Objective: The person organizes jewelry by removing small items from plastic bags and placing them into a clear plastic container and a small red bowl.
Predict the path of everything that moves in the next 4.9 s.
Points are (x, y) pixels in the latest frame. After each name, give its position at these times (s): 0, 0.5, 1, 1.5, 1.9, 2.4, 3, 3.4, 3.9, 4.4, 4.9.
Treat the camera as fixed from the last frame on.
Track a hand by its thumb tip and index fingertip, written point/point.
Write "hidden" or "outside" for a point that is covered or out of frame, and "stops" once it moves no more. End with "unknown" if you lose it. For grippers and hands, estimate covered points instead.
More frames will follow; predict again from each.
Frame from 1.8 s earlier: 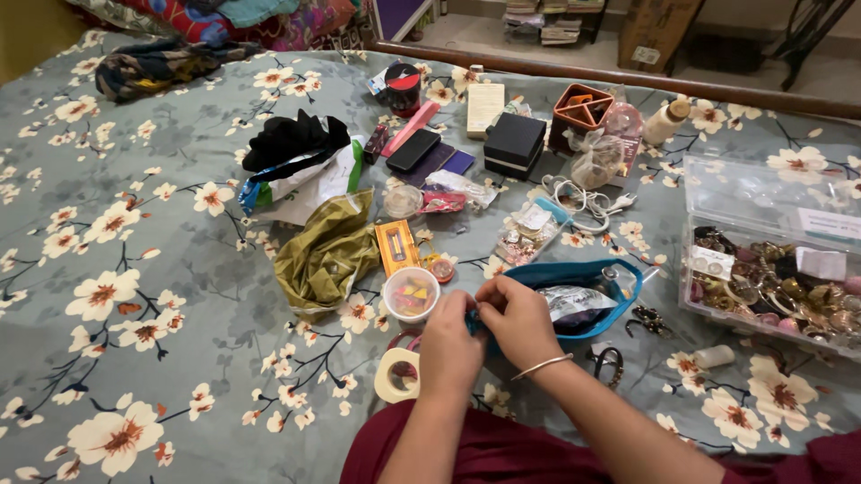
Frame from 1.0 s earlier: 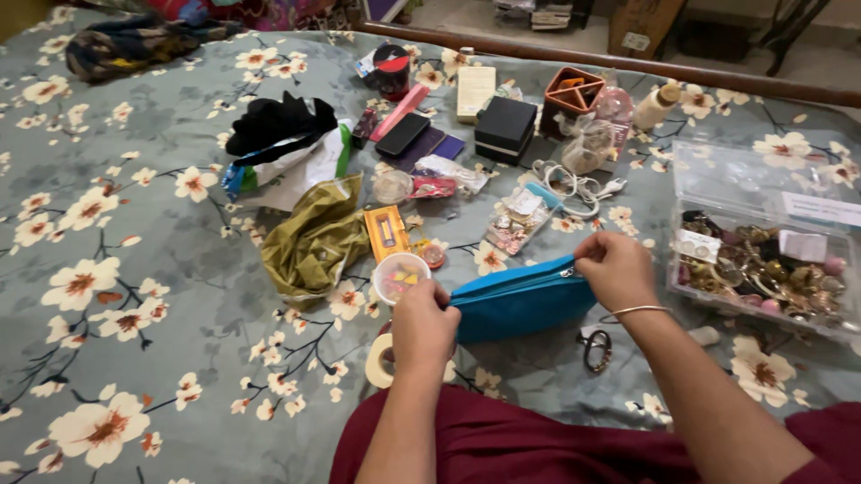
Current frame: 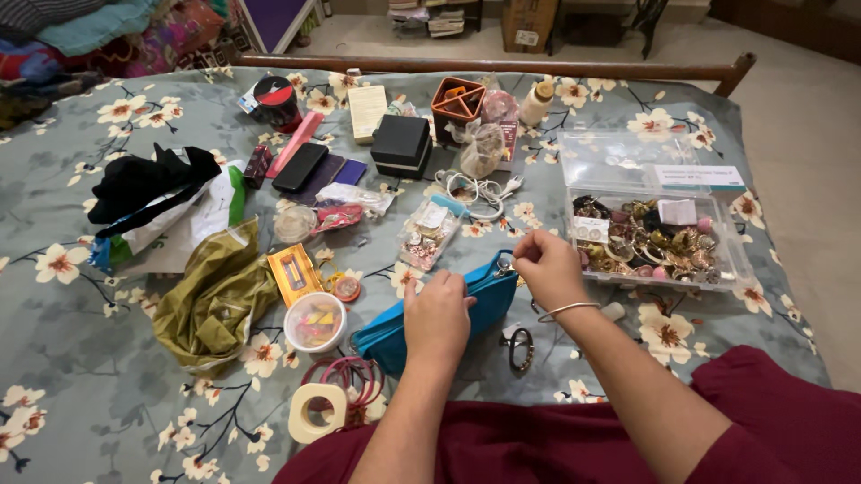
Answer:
blue quilted zip pouch: (433, 315) (447, 311) (446, 310) (418, 309) (388, 284) (210, 342) (152, 418) stops
small white plastic packet: (355, 199) (355, 199) (355, 199) (355, 199) (355, 199) (355, 199) (355, 199) (355, 199) (355, 199) (352, 186) (402, 214)
left hand: (474, 298)/(461, 295) (472, 333)/(435, 266) (445, 324)/(441, 292) (416, 318)/(414, 300) (385, 300)/(378, 283) (187, 377)/(171, 360) (173, 415)/(161, 397) (263, 323)/(234, 321) (331, 253)/(335, 260) (336, 251)/(341, 254) (378, 240)/(388, 239)
right hand: (516, 258)/(518, 254) (534, 295)/(534, 266) (510, 323)/(516, 278) (516, 322)/(515, 318) (489, 323)/(487, 322) (346, 369)/(347, 369) (358, 365)/(361, 364) (413, 333)/(412, 333) (434, 263)/(439, 264) (379, 200)/(385, 187) (419, 241)/(413, 236)

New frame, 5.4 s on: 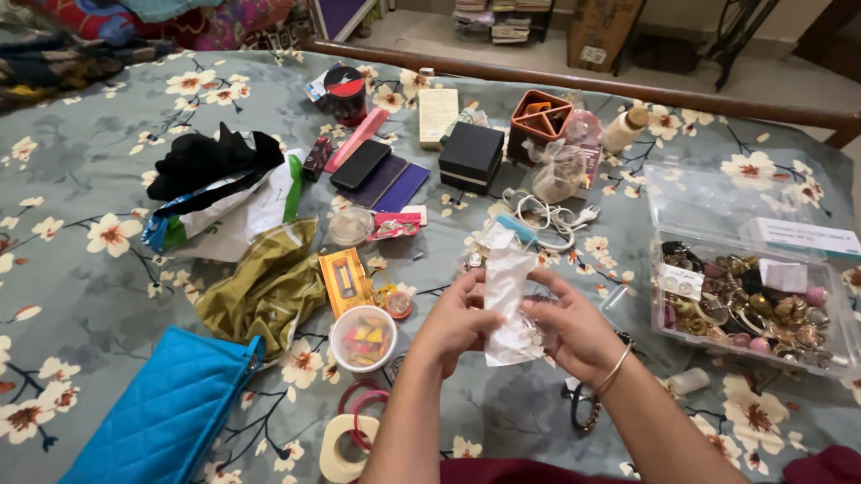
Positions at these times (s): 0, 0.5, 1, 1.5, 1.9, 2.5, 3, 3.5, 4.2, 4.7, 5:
small white plastic packet: (509, 307) (509, 330) (502, 273) (483, 269) (478, 267) (481, 268) (488, 264) (510, 323) (514, 332) (500, 332) (493, 319)
small clear plastic box: (487, 249) (487, 249) (487, 249) (487, 249) (487, 249) (487, 249) (487, 249) (514, 328) (519, 339) (506, 339) (498, 326)
left hand: (501, 321)/(502, 280) (491, 323)/(490, 310) (470, 279)/(487, 301) (458, 281)/(462, 296) (460, 282)/(462, 296) (462, 286)/(464, 296) (464, 286)/(463, 295) (492, 310)/(462, 305) (503, 335)/(465, 337) (479, 336)/(452, 323) (471, 322)/(445, 316)
right hand: (532, 304)/(524, 279) (535, 356)/(514, 310) (524, 262)/(514, 263) (488, 251)/(486, 245) (483, 242)/(490, 234) (479, 259)/(487, 247) (532, 238)/(535, 235) (565, 303)/(558, 307) (599, 314)/(636, 278) (603, 325)/(618, 275) (599, 319)/(615, 278)

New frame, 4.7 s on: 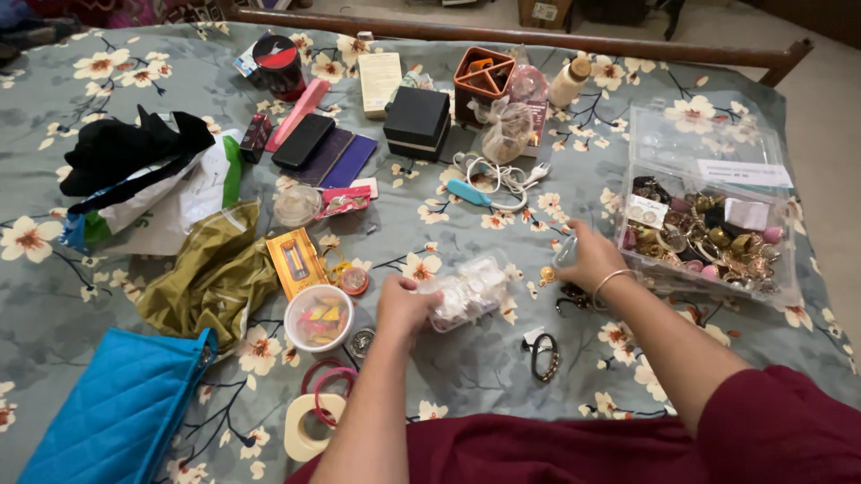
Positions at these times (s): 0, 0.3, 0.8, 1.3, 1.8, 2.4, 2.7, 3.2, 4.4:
small white plastic packet: (461, 290) (452, 279) (474, 285) (454, 285) (437, 298) (444, 272) (454, 278) (467, 270) (467, 270)
small clear plastic box: (467, 296) (457, 284) (473, 292) (450, 291) (436, 303) (448, 279) (461, 285) (472, 278) (472, 278)
clear rectangular lid: (565, 251) (560, 244) (496, 199) (506, 234) (521, 225) stops
gold chain: (338, 266) (338, 266) (338, 266) (338, 266) (337, 267) (369, 230) (512, 223) (519, 298) (509, 332)
left hand: (441, 296)/(413, 287) (432, 283)/(405, 280) (454, 294)/(425, 287) (439, 291)/(416, 282) (429, 281)/(423, 269) (443, 282)/(430, 268) (449, 287)/(421, 269) (451, 295)/(437, 274) (518, 302)/(512, 295)
right hand: (560, 273)/(572, 223) (555, 267)/(569, 226) (497, 231)/(497, 182) (505, 226)/(500, 206) (357, 267)/(340, 258) (398, 223)/(403, 216) (516, 222)/(520, 222) (526, 281)/(524, 285) (530, 275)/(499, 292)

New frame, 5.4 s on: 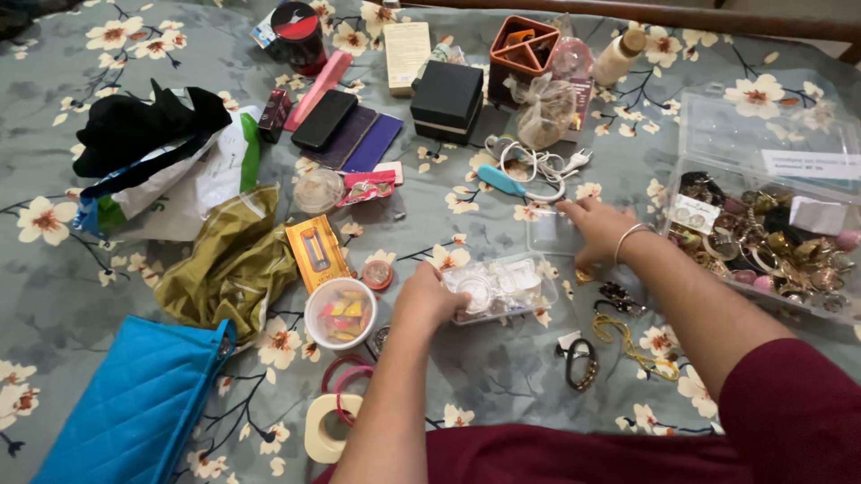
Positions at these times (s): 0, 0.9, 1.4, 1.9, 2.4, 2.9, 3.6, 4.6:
small white plastic packet: (492, 285) (492, 285) (492, 285) (492, 285) (492, 285) (492, 285) (503, 269) (489, 278)
gold chain: (630, 344) (612, 323) (613, 307) (533, 243) (525, 274) (544, 268) (567, 249) hidden
left hand: (467, 301)/(436, 280) (466, 249)/(445, 231) (495, 257)/(486, 246) (516, 252)/(538, 267) (544, 281)/(539, 265) (474, 246)/(471, 249) (465, 235)/(456, 250) (476, 245)/(496, 224)
right hand: (579, 266)/(559, 206) (628, 350)/(647, 342) (628, 308)/(629, 302) (546, 237)/(537, 225) (532, 247)/(506, 255) (519, 284)/(543, 285) (541, 264)/(542, 259) (557, 296)/(552, 284)

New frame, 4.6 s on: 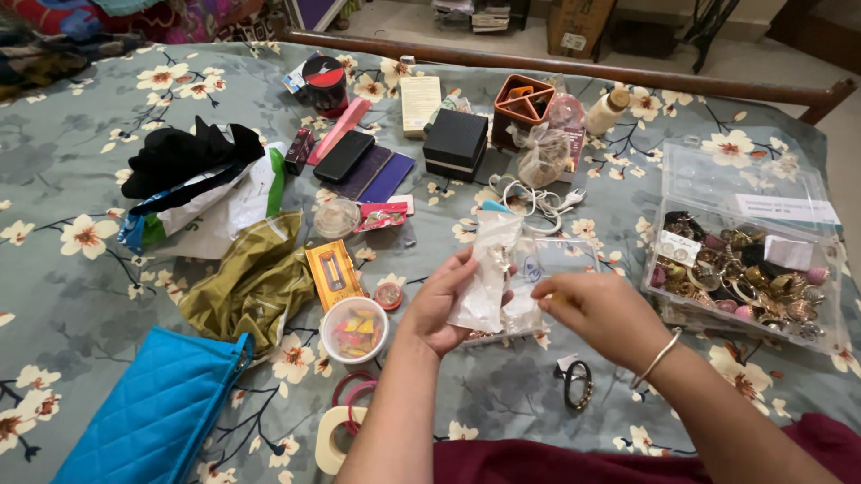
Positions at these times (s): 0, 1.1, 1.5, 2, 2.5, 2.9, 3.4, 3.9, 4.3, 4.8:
small white plastic packet: (486, 272) (497, 265) (479, 259) (471, 252) (464, 256) (482, 265) (493, 278) (500, 296) (503, 288) (498, 295)
gold chain: hidden (556, 278) (543, 278) (515, 236) (496, 249) hidden hidden hidden hidden hidden
left hand: (474, 259)/(492, 242) (484, 255)/(500, 247) (461, 249)/(491, 250) (451, 245)/(485, 236) (448, 246)/(492, 239) (498, 256)/(501, 248) (511, 275)/(507, 250) (508, 302)/(503, 269) (474, 301)/(461, 269) (480, 326)/(460, 282)
right hand: (546, 306)/(542, 296) (528, 294)/(539, 285) (513, 297)/(503, 262) (525, 244)/(516, 224) (517, 232)/(509, 216) (527, 247)/(519, 250) (524, 272)/(517, 236) (535, 278)/(532, 257) (531, 288)/(534, 282) (527, 299)/(535, 277)

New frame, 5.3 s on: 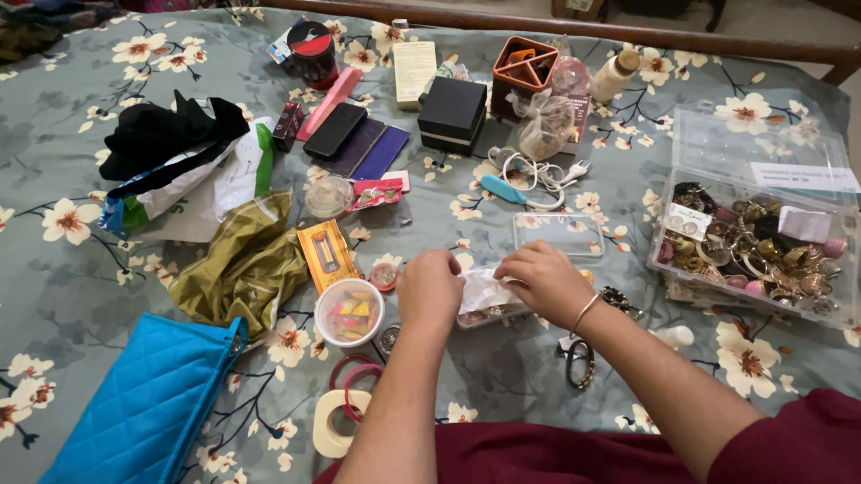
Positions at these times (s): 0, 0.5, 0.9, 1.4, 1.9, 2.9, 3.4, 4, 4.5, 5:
small white plastic packet: (484, 289) (490, 294) (495, 276) (481, 262) (475, 257) (488, 224) (476, 222) (479, 223) (484, 224) (489, 222)
silver hoop earrings: hidden hidden (514, 286) (514, 286) (513, 288) (543, 170) (524, 193) (521, 186) (513, 176) (511, 170)
left hand: (463, 280)/(455, 272) (472, 275)/(460, 270) (484, 249)/(486, 257) (467, 248)/(474, 262) (460, 246)/(470, 258) (477, 244)/(486, 230) (465, 240)/(472, 220) (449, 221)/(479, 209) (465, 221)/(485, 204) (464, 222)/(495, 209)
right hand: (506, 288)/(500, 277) (514, 286)/(513, 277) (495, 241)/(495, 238) (524, 254)/(527, 250) (521, 286)/(519, 280) (562, 163)/(562, 162) (531, 196)/(542, 184) (532, 189)/(543, 186) (526, 179)/(535, 180) (515, 184)/(520, 182)

